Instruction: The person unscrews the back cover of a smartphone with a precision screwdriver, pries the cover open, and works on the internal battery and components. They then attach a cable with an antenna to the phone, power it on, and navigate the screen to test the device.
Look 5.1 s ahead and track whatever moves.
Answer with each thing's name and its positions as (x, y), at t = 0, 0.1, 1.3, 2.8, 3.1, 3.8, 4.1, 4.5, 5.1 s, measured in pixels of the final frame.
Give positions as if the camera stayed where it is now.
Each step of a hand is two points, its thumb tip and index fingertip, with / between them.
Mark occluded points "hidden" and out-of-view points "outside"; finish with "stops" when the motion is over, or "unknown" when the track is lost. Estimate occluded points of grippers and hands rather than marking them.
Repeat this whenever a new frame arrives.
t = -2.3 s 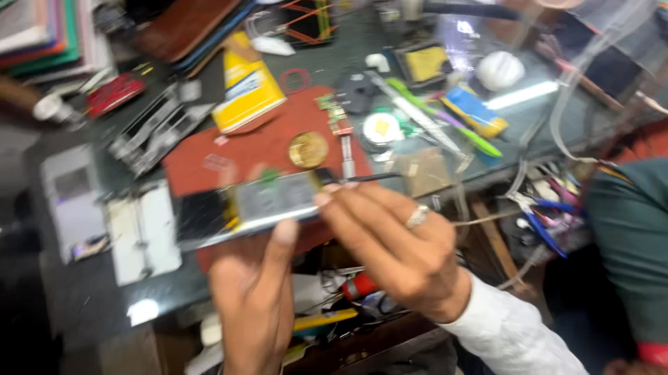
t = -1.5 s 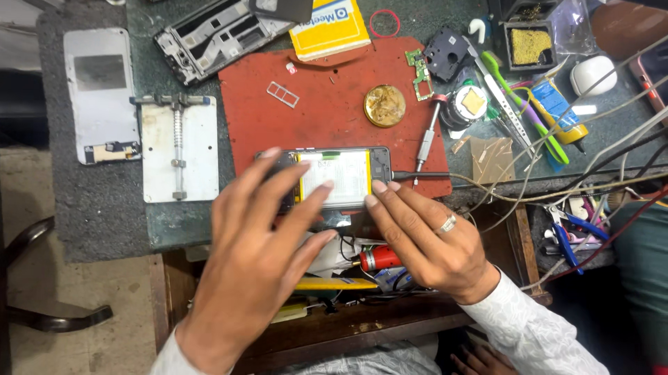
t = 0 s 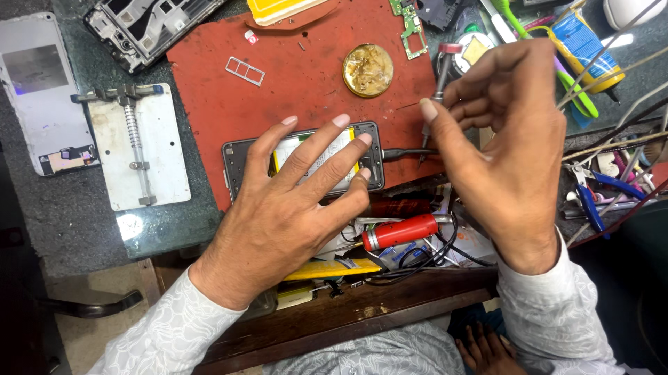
smartphone with exposed battery: (303, 162) (303, 163) (289, 152) stops
precision screwdriver with red cap: (437, 96) (448, 92) (476, 110) outside outside (422, 85) (420, 94) (428, 95) (423, 106)
orange flex ribbon cable: (295, 25) (295, 25) (295, 25) hidden (200, 14) (183, 52) stops
left hand: (354, 203)/(353, 194) (353, 203)/(354, 194) (358, 192)/(344, 146) (176, 35)/(167, 20) (197, 47)/(178, 21) (311, 138)/(300, 119) (310, 140)/(301, 126) (307, 144)/(302, 131) (315, 152)/(309, 142)
right hand: (434, 105)/(483, 77) (449, 102)/(508, 71) (456, 121)/(542, 55) outside outside (407, 84)/(477, 51) (406, 93)/(467, 64) (409, 94)/(473, 60) (421, 92)/(476, 70)

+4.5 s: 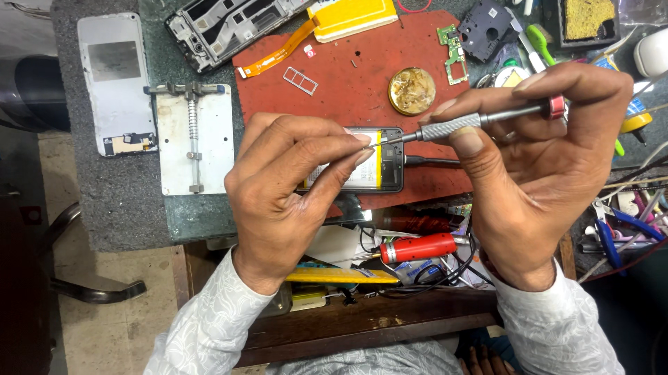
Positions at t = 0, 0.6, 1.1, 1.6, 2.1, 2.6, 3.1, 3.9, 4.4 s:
precision screwdriver with red cap: (472, 123) (465, 132) (498, 131) (466, 174) (461, 174) (461, 173) (449, 177) (447, 177) (447, 183)
left hand: (356, 155)/(357, 142) (361, 163)/(361, 153) (370, 185)/(356, 117) (382, 199)/(379, 135) (385, 197)/(389, 138) stops
right hand: (457, 120)/(522, 97) (468, 119)/(519, 106) (469, 139)/(551, 100) (452, 174)/(502, 137) (444, 174)/(489, 140) (443, 175)/(491, 142) (444, 176)/(450, 147) (449, 186)/(442, 152) (446, 182)/(437, 155)

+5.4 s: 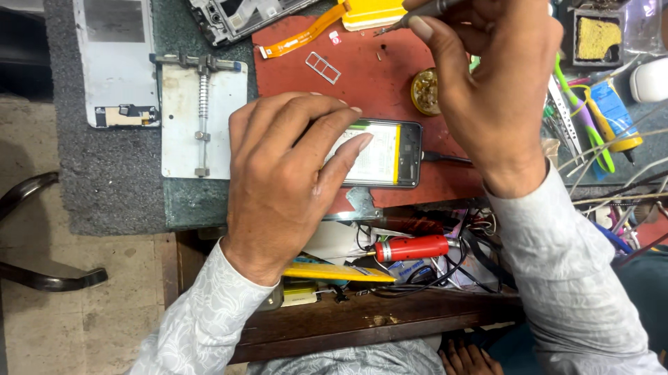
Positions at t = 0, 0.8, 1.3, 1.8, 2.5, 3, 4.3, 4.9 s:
precision screwdriver with red cap: (438, 6) (486, 114) (488, 121) (464, 159) (500, 116) (488, 108) (476, 111) (480, 109)
left hand: (364, 145)/(355, 116) (382, 159)/(380, 124) (374, 158)/(373, 145) (368, 152)/(369, 142) (396, 202)/(376, 126) stops
right hand: (432, 24)/(459, 4) (464, 107)/(532, 79) (463, 120)/(532, 93) (442, 158)/(524, 131) (483, 123)/(552, 82) (475, 111)/(529, 74) (460, 104)/(479, 79) (465, 99)/(486, 79)

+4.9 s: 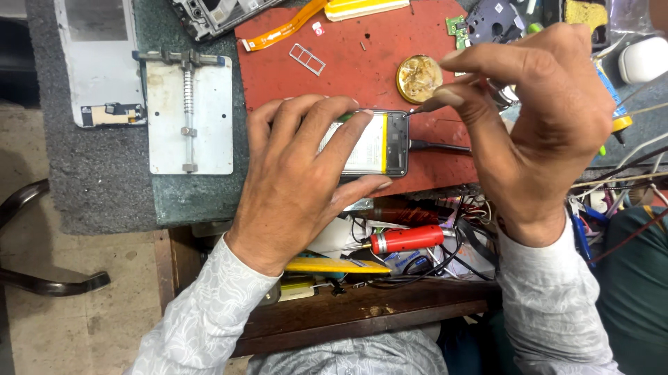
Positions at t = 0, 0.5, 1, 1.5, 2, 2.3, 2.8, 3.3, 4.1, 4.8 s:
precision screwdriver with red cap: (461, 90) outside (444, 10) (448, 100) (448, 111) (437, 126) (445, 111) (449, 119) (443, 131) (443, 132)
left hand: (382, 187)/(363, 117) (385, 171)/(355, 107) (359, 134)/(324, 96) (350, 134)/(338, 115) (347, 139)/(344, 126) (348, 141)/(345, 130) (350, 143)/(345, 132) stops
right hand: (447, 81)/(465, 58) outside (442, 17)/outside (444, 95)/(506, 67) (435, 107)/(499, 78) (430, 126)/(484, 98) (433, 110)/(490, 82) (434, 116)/(491, 88) (433, 134)/(491, 95) (430, 135)/(493, 98)

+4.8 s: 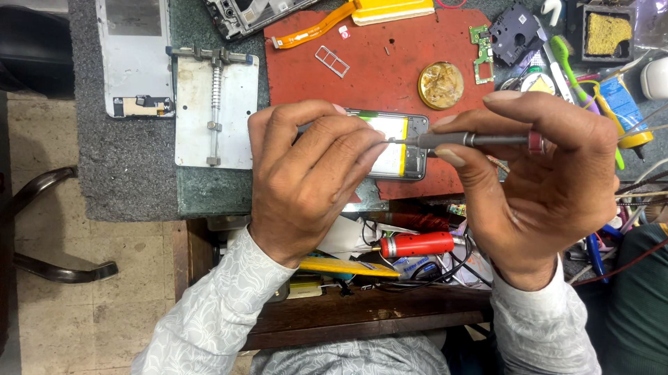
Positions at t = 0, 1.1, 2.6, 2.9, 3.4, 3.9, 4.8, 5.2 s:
precision screwdriver with red cap: (468, 140) (468, 140) (470, 106) (490, 103) (481, 112) (481, 127) (500, 124) (493, 125)
left hand: (377, 150)/(375, 135) (382, 151)/(375, 131) (395, 174)/(369, 110) (396, 169)/(378, 121) (383, 150)/(378, 139) (380, 152)/(378, 142) (401, 165)/(380, 109) (401, 166)/(379, 111)
right hand: (453, 143)/(521, 109) (456, 142)/(517, 107) (466, 105)/(505, 65) (480, 104)/(538, 60) (474, 105)/(537, 69) (469, 128)/(539, 99) (504, 124)/(560, 83) (496, 128)/(548, 81)

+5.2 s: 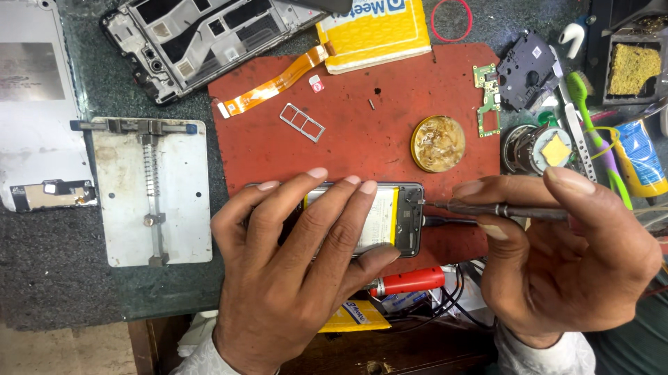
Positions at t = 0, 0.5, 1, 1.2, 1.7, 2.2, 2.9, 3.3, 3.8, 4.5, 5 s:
precision screwdriver with red cap: (501, 210) (493, 215) (482, 218) (460, 225) (467, 210) (466, 210) (475, 221) (589, 161) (508, 180) (489, 199) (489, 199)
left hand: (390, 247)/(362, 188) (390, 249)/(361, 188) (388, 246)/(360, 187) (388, 248)/(362, 186) (384, 249)/(359, 184) (385, 249)/(360, 183) (387, 255)/(363, 187) (386, 254)/(360, 184) (153, 246)/(168, 179) (244, 214)/(231, 172) (295, 232)/(279, 196)
right hand: (502, 205)/(577, 179) (498, 212)/(561, 181) (493, 225)/(532, 204) (485, 230)/(499, 212) (484, 208)/(480, 186) (473, 210)/(494, 185) (458, 207)/(480, 187) (551, 203)/(592, 201) (525, 207)/(526, 212) (369, 278)/(367, 257) (368, 274)/(363, 251)

